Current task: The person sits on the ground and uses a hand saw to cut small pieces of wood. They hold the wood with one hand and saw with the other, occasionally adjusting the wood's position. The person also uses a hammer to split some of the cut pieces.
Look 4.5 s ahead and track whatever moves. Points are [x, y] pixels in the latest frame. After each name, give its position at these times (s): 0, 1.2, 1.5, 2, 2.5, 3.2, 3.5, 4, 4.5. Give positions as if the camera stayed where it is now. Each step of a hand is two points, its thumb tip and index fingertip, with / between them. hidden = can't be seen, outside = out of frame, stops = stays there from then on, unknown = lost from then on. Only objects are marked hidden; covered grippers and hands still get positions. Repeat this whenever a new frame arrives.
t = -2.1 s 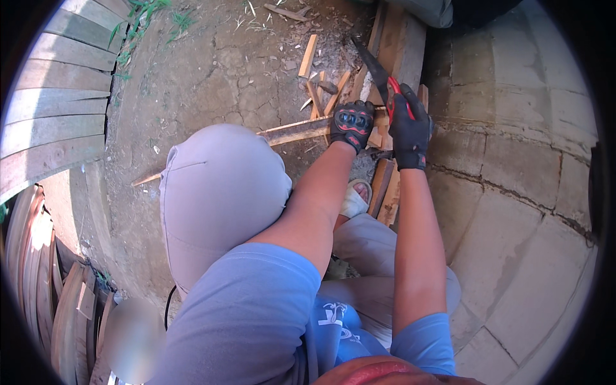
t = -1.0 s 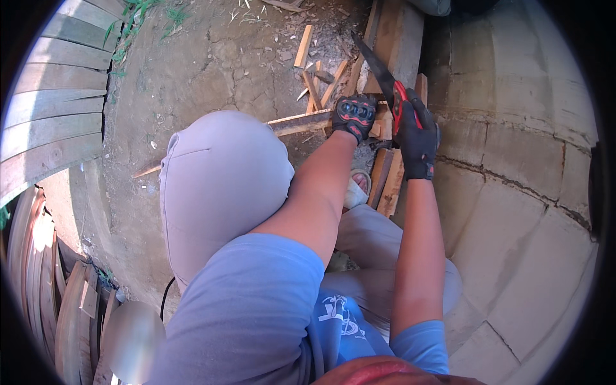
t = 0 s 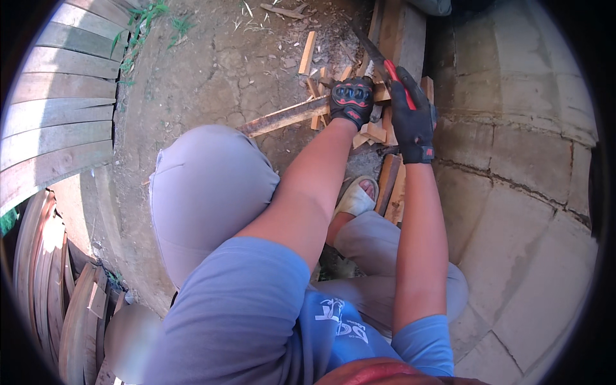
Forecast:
hand saw with red handle: [387, 67] [414, 119] [433, 173] [436, 164] [416, 118] [406, 96] [403, 102] [400, 107] [404, 110]
left hand: [366, 95]/[365, 92] [368, 95]/[366, 90] [368, 94]/[366, 89] [369, 96]/[365, 88] [370, 97]/[364, 88] [368, 96]/[359, 83] [369, 100]/[361, 88] [368, 104]/[362, 91] [372, 110]/[364, 99]
right hand: [397, 83]/[401, 70] [437, 162]/[440, 142] [454, 226]/[459, 206] [459, 212]/[461, 192] [440, 155]/[441, 135] [429, 126]/[429, 108] [419, 140]/[421, 119] [406, 147]/[411, 122] [417, 147]/[422, 128]

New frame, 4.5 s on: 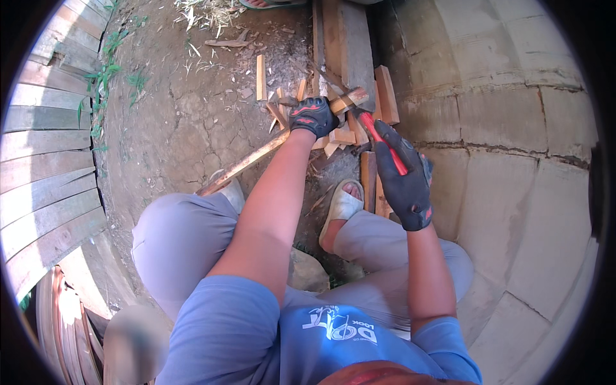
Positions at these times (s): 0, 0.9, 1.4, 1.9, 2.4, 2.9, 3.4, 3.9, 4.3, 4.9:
hand saw with red handle: [359, 116] [358, 111] [357, 109] [348, 97] [345, 95] [364, 112] [399, 159] [332, 81] [395, 156] [414, 171]
right hand: [381, 148]/[381, 127] [384, 139]/[381, 119] [382, 133]/[379, 114] [368, 117]/[365, 101] [364, 110]/[363, 96] [391, 131]/[388, 113] [433, 198]/[431, 176] [349, 96]/[348, 84] [426, 195]/[425, 174] [453, 214]/[453, 190]

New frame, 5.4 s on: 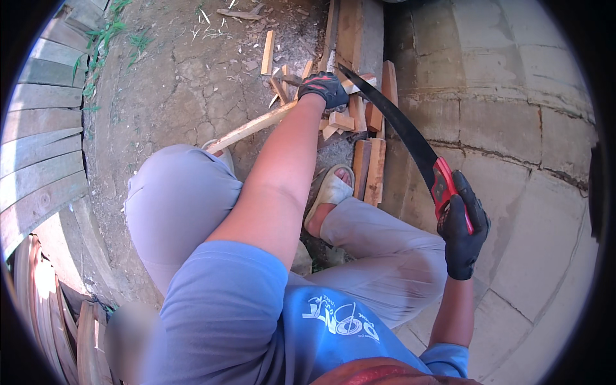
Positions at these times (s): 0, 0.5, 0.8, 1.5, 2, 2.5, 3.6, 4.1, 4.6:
hand saw with red handle: [423, 156] [411, 128] [351, 61] [358, 76] [416, 169] [370, 93] [367, 90] [412, 165] [423, 166]
right hand: [456, 198]/[458, 176] [442, 177]/[445, 152] [375, 75]/[377, 63] [381, 98]/[380, 83] [448, 216]/[449, 194] [396, 111]/[393, 96] [388, 119]/[386, 99] [440, 216]/[442, 192] [457, 213]/[459, 186]

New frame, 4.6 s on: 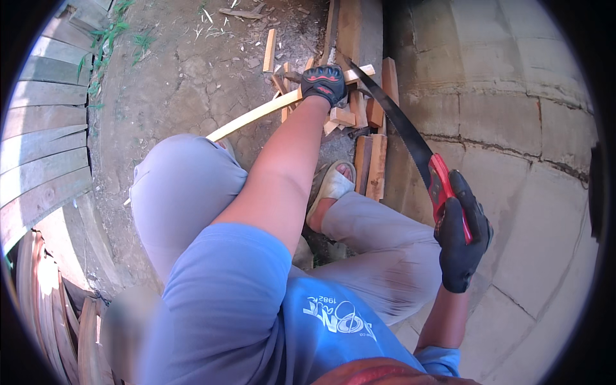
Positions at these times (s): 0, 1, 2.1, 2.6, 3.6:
hand saw with red handle: [421, 154] [344, 52] [405, 151] [355, 59] [366, 77]
left hand: [340, 80]/[335, 74] [341, 83]/[336, 77] [345, 85]/[332, 72] [351, 89]/[338, 76] [347, 91]/[333, 74]
right hand: [456, 201]/[457, 175] [362, 63]/[362, 52] [429, 193]/[426, 175] [367, 76]/[365, 60] [384, 101]/[383, 86]

